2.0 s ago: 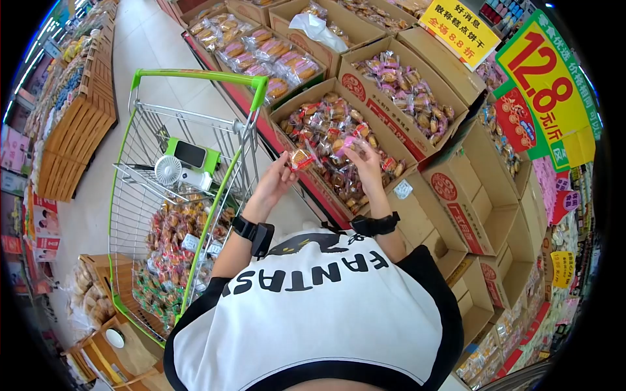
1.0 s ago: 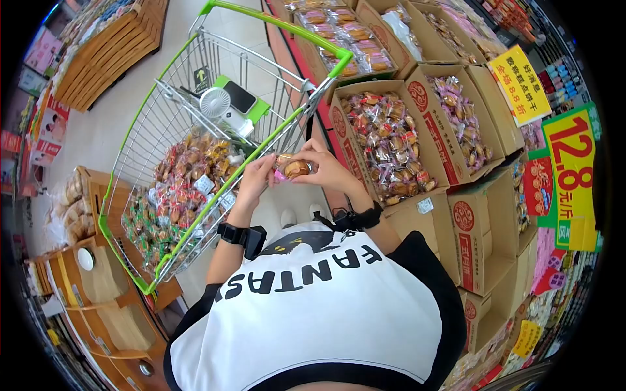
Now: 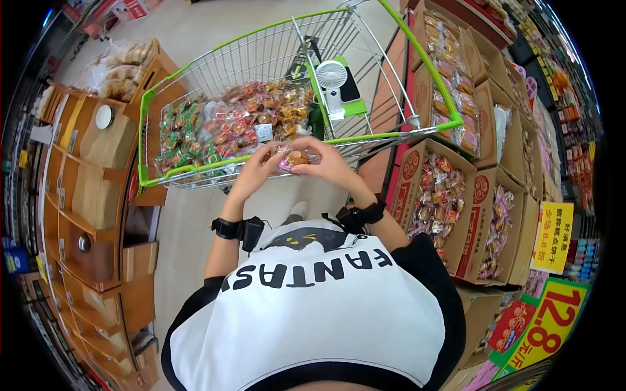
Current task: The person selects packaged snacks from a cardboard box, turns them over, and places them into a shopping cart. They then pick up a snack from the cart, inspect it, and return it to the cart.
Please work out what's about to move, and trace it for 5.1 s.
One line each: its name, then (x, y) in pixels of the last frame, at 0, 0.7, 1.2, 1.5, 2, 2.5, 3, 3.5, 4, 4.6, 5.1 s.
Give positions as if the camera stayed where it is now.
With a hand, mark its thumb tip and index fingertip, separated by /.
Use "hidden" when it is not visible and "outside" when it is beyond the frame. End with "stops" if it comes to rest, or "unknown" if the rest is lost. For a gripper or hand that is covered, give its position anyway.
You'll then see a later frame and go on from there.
red-wrapped pastry packet: (285, 153) (254, 157) hidden hidden hidden hidden hidden hidden hidden hidden hidden
pink-wrapped pastry packet: (295, 159) (260, 159) hidden hidden hidden hidden hidden hidden hidden hidden hidden
red-wrapped pastry packet: hidden hidden hidden hidden hidden hidden hidden hidden (444, 200) (447, 227) (440, 247)
left hand: (280, 152)/(284, 143) (239, 150)/(252, 151) (195, 140)/(196, 133) (225, 152)/(230, 147) (308, 148)/(315, 149) (375, 171)/(379, 174) (416, 199)/(418, 204) (435, 201)/(436, 204) (439, 203)/(441, 200) (449, 216)/(450, 220) (449, 218)/(445, 224)
right hand: (296, 170)/(294, 141) (262, 145)/(266, 139) (247, 138)/(244, 115) (280, 146)/(274, 141) (341, 149)/(335, 142) (418, 193)/(418, 183) (454, 241)/(453, 235) (458, 238)/(457, 233) (454, 243)/(453, 237) (447, 236)/(449, 232) (440, 251)/(441, 245)

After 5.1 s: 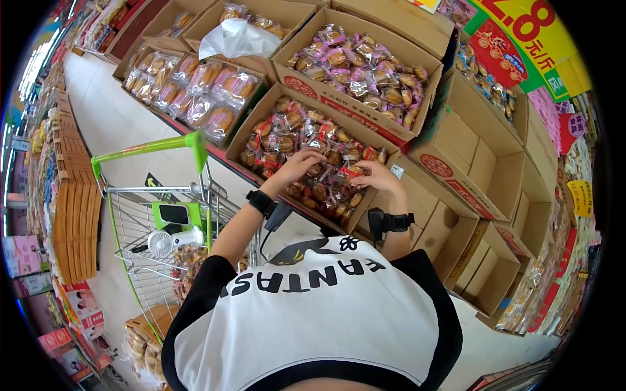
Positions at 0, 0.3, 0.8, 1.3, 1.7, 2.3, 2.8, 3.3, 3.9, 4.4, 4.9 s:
red-wrapped pastry packet: (349, 174) (350, 181) (346, 182) (339, 177) (335, 176) (313, 200) (298, 209) (281, 237) (242, 280) (225, 302) (214, 322)
red-wrapped pastry packet: hidden hidden (323, 153) (293, 155) (293, 179) (272, 222) (243, 251) (251, 269) (239, 289) (228, 308) (217, 325)
left hand: (317, 154)/(324, 156) (333, 160)/(337, 155) (316, 152)/(324, 154) (294, 157)/(279, 145) (293, 183)/(277, 146) (271, 230)/(255, 193) (244, 253)/(221, 227) (242, 268)/(221, 242) (229, 289)/(217, 275) (219, 309)/(208, 301) (211, 335)/(207, 327)
right hand: (352, 179)/(349, 168) (357, 184)/(352, 174) (352, 184)/(350, 172) (345, 178)/(341, 166) (339, 173)/(340, 161) (317, 198)/(315, 181) (298, 211)/(295, 198) (274, 229)/(269, 226) (225, 273)/(228, 274) (228, 312)/(216, 300) (217, 327)/(208, 315)

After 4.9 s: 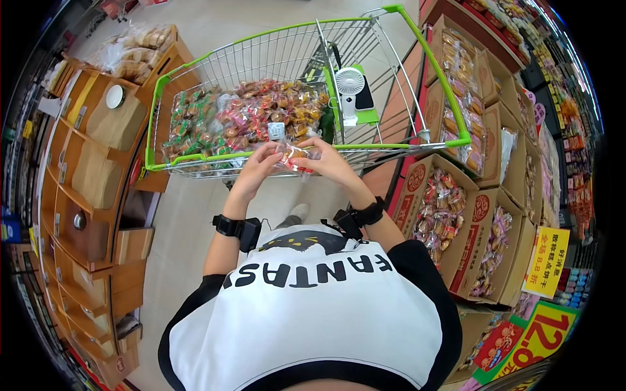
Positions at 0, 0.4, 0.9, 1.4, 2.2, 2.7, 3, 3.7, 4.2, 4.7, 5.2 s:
red-wrapped pastry packet: (299, 156) (276, 156) (230, 97) hidden hidden hidden hidden hidden hidden hidden hidden
red-wrapped pastry packet: (294, 160) (273, 160) (221, 102) hidden hidden hidden hidden hidden hidden hidden hidden
left hand: (280, 152)/(283, 145) (260, 158)/(260, 152) (204, 107)/(205, 101) (240, 146)/(244, 143) (344, 158)/(350, 158) (385, 185)/(389, 189) (395, 195)/(399, 199) (426, 202)/(431, 197) (441, 188)/(452, 180) (435, 182)/(448, 180) (439, 178)/(443, 174)
right hand: (296, 161)/(300, 145) (283, 152)/(287, 142) (245, 97)/(258, 75) (291, 143)/(287, 135) (374, 176)/(370, 169) (417, 211)/(415, 205) (432, 228)/(431, 221) (445, 237)/(443, 231) (447, 244)/(445, 238) stops

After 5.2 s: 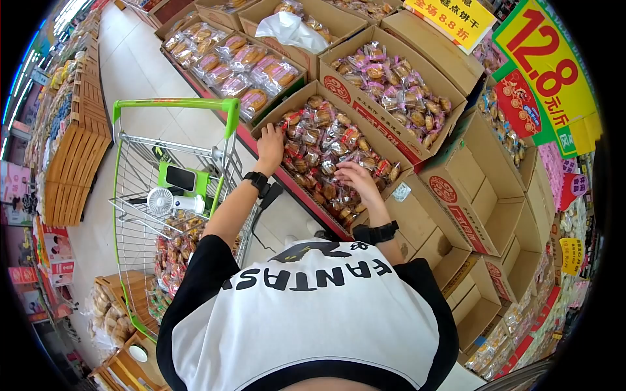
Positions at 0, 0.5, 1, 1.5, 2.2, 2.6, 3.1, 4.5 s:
red-wrapped pastry packet: hidden (304, 137) (332, 168) (339, 167) (339, 167) (340, 168) (332, 168) (217, 238)
red-wrapped pastry packet: hidden hidden hidden hidden (292, 148) (302, 144) (299, 166) (215, 247)
left hand: (278, 135)/(276, 129) (295, 133)/(295, 131) (308, 147)/(307, 145) (288, 146)/(284, 133) (294, 143)/(285, 140) (289, 135)/(287, 138) (278, 158)/(279, 162) (214, 258)/(215, 264)
right hand: (344, 166)/(338, 163) (338, 168)/(333, 164) (329, 173)/(330, 163) (337, 171)/(339, 164) (337, 172)/(339, 165) (339, 171)/(340, 165) (335, 172)/(342, 157) (217, 241)/(213, 224)

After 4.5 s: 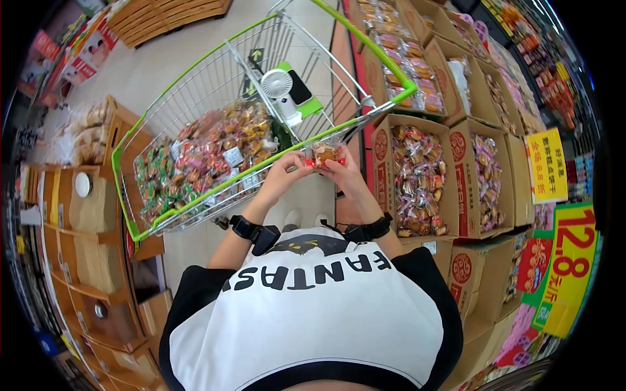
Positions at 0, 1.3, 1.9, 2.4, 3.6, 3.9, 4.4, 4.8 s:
red-wrapped pastry packet: (329, 154) (156, 144) hidden hidden hidden hidden hidden hidden
red-wrapped pastry packet: (318, 159) (154, 149) hidden hidden hidden hidden hidden hidden
left hand: (308, 167)/(301, 172) (146, 165)/(150, 158) (225, 186)/(231, 184) (289, 174)/(295, 175) (384, 175)/(387, 180) (395, 167)/(398, 170) (405, 152)/(411, 150) (397, 155)/(403, 153)
right hand: (329, 157)/(330, 142) (183, 136)/(183, 119) (261, 176)/(256, 172) (307, 172)/(301, 166) (407, 187)/(403, 180) (417, 183)/(414, 178) (429, 195)/(424, 189) (428, 195)/(423, 190)

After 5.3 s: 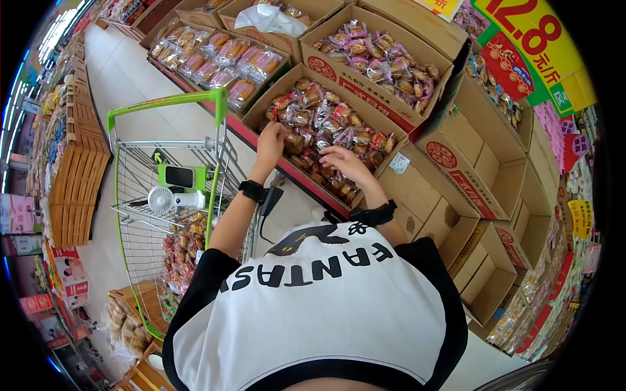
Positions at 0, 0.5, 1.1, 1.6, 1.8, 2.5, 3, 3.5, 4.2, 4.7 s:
red-wrapped pastry packet: hidden hidden hidden hidden hidden (298, 125) (288, 170) (286, 169) (290, 184) (282, 189)
red-wrapped pastry packet: hidden hidden hidden hidden hidden (339, 130) (358, 139) (348, 145) (331, 152) (299, 173)
left hand: (284, 133)/(284, 130) (311, 150)/(313, 149) (302, 145)/(305, 134) (297, 150)/(299, 129) (297, 149)/(297, 132) (297, 134)/(297, 125) (277, 156)/(295, 134) (275, 167)/(280, 130) (286, 169)/(288, 147) (278, 192)/(265, 150)
right hand: (327, 153)/(321, 150) (324, 141)/(318, 138) (334, 150)/(334, 146) (310, 159)/(311, 154) (312, 162)/(311, 160) (344, 130)/(344, 130) (377, 130)/(352, 126) (368, 130)/(333, 135) (350, 130)/(323, 133) (306, 158)/(294, 157)

